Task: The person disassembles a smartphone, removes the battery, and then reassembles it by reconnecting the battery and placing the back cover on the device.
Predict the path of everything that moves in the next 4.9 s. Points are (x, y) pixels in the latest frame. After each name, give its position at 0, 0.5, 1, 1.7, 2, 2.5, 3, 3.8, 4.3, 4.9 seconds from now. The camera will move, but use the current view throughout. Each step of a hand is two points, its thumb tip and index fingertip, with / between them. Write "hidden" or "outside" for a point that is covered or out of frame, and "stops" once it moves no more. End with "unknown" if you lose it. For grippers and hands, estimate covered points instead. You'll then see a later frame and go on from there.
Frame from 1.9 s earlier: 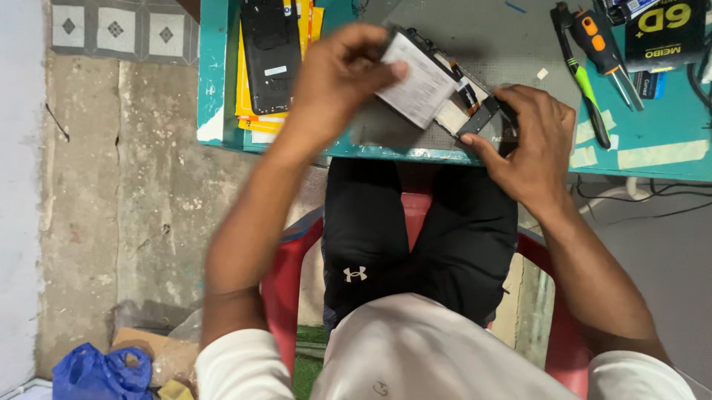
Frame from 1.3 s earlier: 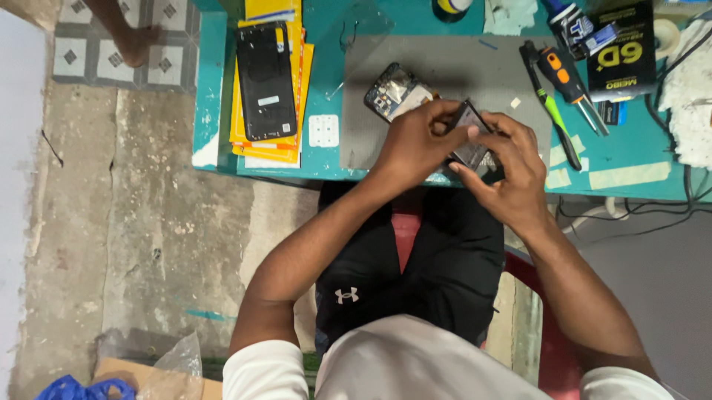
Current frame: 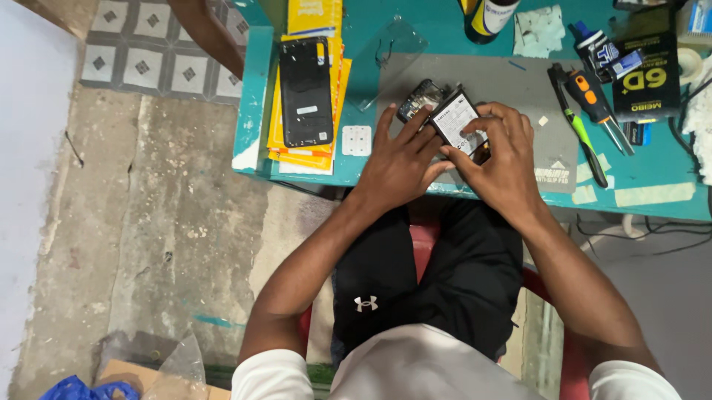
phone battery with white label: (459, 123) (457, 126) (450, 129) (450, 126) (451, 125) (453, 132) (453, 122) (453, 119) (450, 114) (448, 114)
small black phone speaker cover: hidden hidden hidden hidden hidden (485, 159) (482, 151) (482, 147) (479, 143) (477, 143)
left hand: (450, 171)/(438, 143) (445, 160)/(427, 131) (433, 153)/(420, 123) (427, 147)/(429, 120) (430, 146)/(430, 116) (430, 144)/(423, 117) (430, 136)/(419, 113) (432, 135)/(418, 113) (430, 131)/(417, 111) (426, 136)/(415, 103)
right hand: (448, 152)/(470, 129) (452, 154)/(465, 126) (444, 158)/(461, 133) (438, 157)/(457, 132) (444, 139)/(462, 97) (448, 131)/(447, 97) (464, 136)/(450, 85) (466, 137)/(454, 89) (458, 126)/(450, 82) (459, 123)/(448, 81)

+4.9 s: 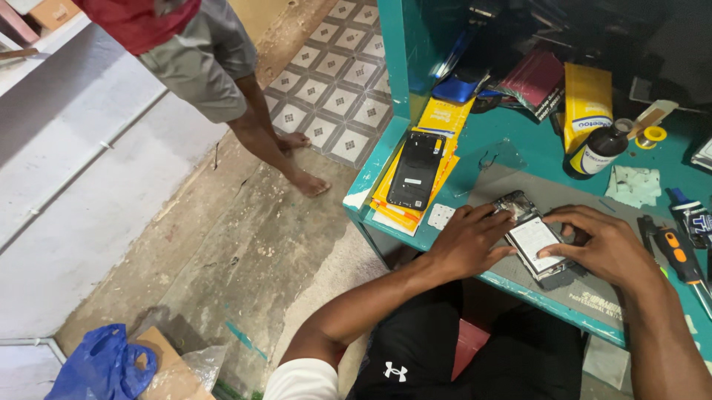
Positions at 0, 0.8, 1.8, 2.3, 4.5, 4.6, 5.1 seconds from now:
phone battery with white label: (537, 244) (526, 243) (535, 243) (528, 241) (526, 249) (531, 250) (531, 258)
small black phone speaker cover: (560, 278) (549, 275) (557, 276) (550, 275) (546, 284) (549, 287) (551, 290)
dark brown plastic stool: hidden (199, 179) (354, 130) (354, 130) (354, 130) (354, 130) hidden
left hand: (515, 252)/(513, 222) (278, 172)/(292, 173) (376, 166)/(385, 137) (300, 128)/(294, 110) unknown
right hand: (545, 256)/(545, 219) (533, 251)/(538, 218) (539, 254)/(545, 220) (534, 250)/(540, 217) (532, 261)/(537, 229) (536, 262)/(540, 230) (532, 266)/(536, 236)

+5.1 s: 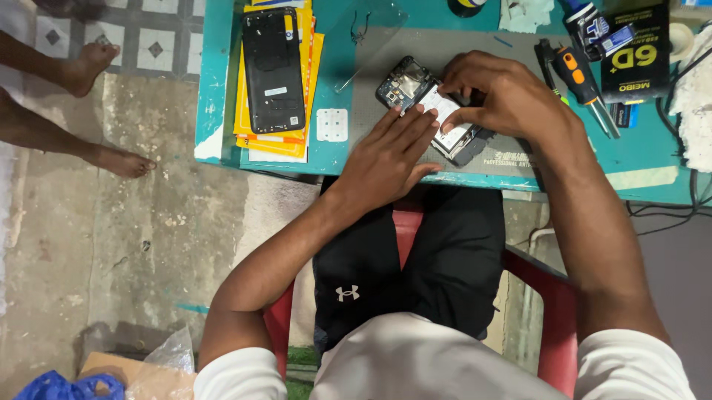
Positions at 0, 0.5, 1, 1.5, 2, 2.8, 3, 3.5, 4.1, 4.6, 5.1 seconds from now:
phone battery with white label: (444, 119) (442, 120) (439, 122) (439, 122) (440, 125) (445, 127) (438, 134) (437, 131) (431, 136) stops
opened smartphone body: (435, 111) (433, 113) (429, 112) (428, 113) (429, 116) (435, 118) (429, 124) (427, 124) (420, 128) stops
small black phone speaker cover: (473, 150) (470, 151) (467, 149) (466, 149) (467, 151) (472, 152) (466, 159) (463, 160) (457, 162) stops
left hand: (438, 170)/(434, 124) (436, 164)/(432, 128) (432, 163)/(430, 129) (431, 162)/(429, 129) (431, 166)/(431, 133) (434, 155)/(432, 129) (429, 164)/(427, 138) (427, 164)/(424, 142) (424, 171)/(421, 142) stops
right hand: (447, 128)/(444, 88) (446, 130)/(429, 79) (443, 129)/(424, 82) (444, 128)/(427, 76) (442, 130)/(423, 81) (438, 135)/(432, 89) (435, 140)/(432, 96) (431, 134)/(423, 89) (426, 136)/(416, 94) stops

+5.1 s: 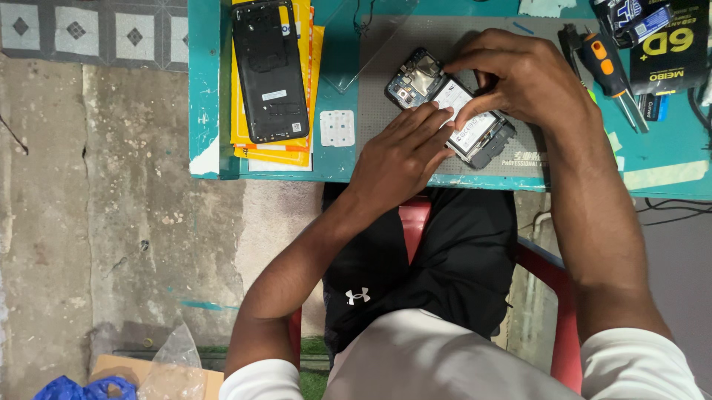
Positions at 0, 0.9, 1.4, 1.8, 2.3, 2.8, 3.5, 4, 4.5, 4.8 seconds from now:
phone battery with white label: (463, 117) (473, 114) (438, 130) (438, 130) (431, 121) (433, 127) (434, 131) (436, 136) (436, 132) (438, 138)
opened smartphone body: (451, 108) (463, 98) (427, 115) (427, 118) (423, 115) (427, 122) stops
small black phone speaker cover: (493, 148) (482, 165) (475, 176) hidden hidden hidden hidden hidden hidden hidden
left hand: (450, 155)/(450, 127) (421, 129)/(387, 74) (401, 121)/(431, 111) (401, 120)/(429, 112) (393, 122)/(417, 106) (392, 122)/(418, 114) (398, 127)/(422, 123) (398, 130)/(421, 129) (400, 124)/(425, 124) (404, 140)/(418, 119)
right hand: (455, 116)/(450, 67) (451, 144)/(517, 68) (454, 175)/(479, 118) (491, 140)/(496, 123) (475, 213)/(471, 208) (469, 190)/(464, 190) (461, 192)/(460, 191) (461, 193)/(460, 192) (454, 179)/(454, 168) (443, 112)/(442, 102)

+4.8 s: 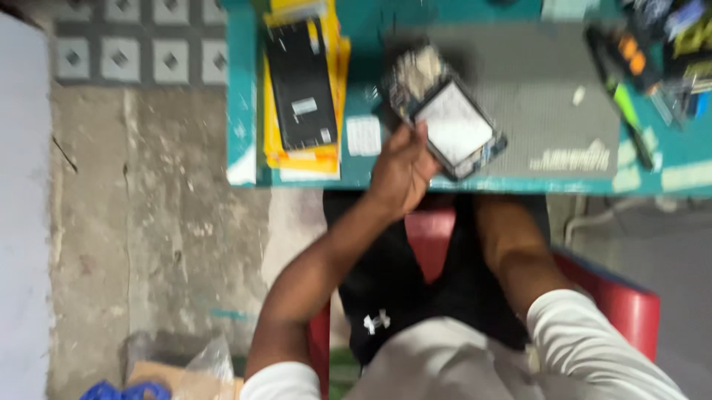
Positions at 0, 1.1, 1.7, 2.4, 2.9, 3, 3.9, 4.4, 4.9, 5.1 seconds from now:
phone battery with white label: (454, 123) (469, 90) (462, 102) (465, 106) (465, 106) (464, 107) (423, 125) stops
opened smartphone body: (444, 111) (460, 78) (452, 87) (456, 90) (455, 89) (455, 89) (455, 87) (451, 84) stops
small black phone speaker cover: hidden (439, 243) (590, 84) (570, 85) stops
left hand: (419, 126)/(434, 105) (434, 87)/(458, 68) (425, 97)/(448, 83) (432, 97)/(459, 82) (436, 101)/(458, 85) (437, 101)/(459, 84) (378, 87)/(441, 78) (378, 86)/(441, 71) (375, 83)/(446, 68) (374, 80)/(444, 67)
right hand: (458, 105)/(457, 95) (460, 253)/(435, 225) (572, 92)/(600, 66) (508, 126)/(515, 109) (489, 145)/(511, 112) (481, 148)/(510, 115) (432, 166)/(446, 141) (463, 89)/(464, 80) (491, 136)/(503, 130) (502, 140)/(511, 138)

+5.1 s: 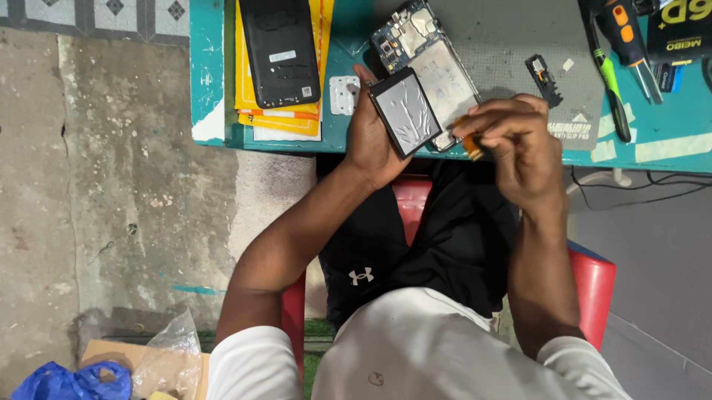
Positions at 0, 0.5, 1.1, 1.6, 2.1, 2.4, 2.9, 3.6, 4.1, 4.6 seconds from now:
phone battery with white label: (405, 111) (405, 109) (409, 108) (450, 78) (440, 89) (442, 85) (452, 84) (455, 90) (452, 89) (464, 110)
opened smartphone body: (432, 73) (433, 72) (431, 67) (433, 66) (431, 71) (433, 66) (446, 65) (448, 70) (446, 68) (464, 88)
left hand: (356, 69)/(425, 59) (357, 68)/(425, 59) (361, 68)/(420, 61) (428, 94)/(434, 63) (433, 102)/(435, 65) (437, 97)/(439, 58) (448, 105)/(448, 60) (449, 110)/(449, 67) (448, 104)/(449, 65) (461, 117)/(463, 79)
right hand: (482, 131)/(491, 129) (473, 155)/(487, 142) (402, 155)/(433, 108) (466, 91)/(478, 67) (454, 111)/(468, 61) (455, 100)/(471, 51) (469, 97)/(487, 43) (484, 105)/(488, 56) (479, 104)/(490, 55) (487, 79)/(489, 51)

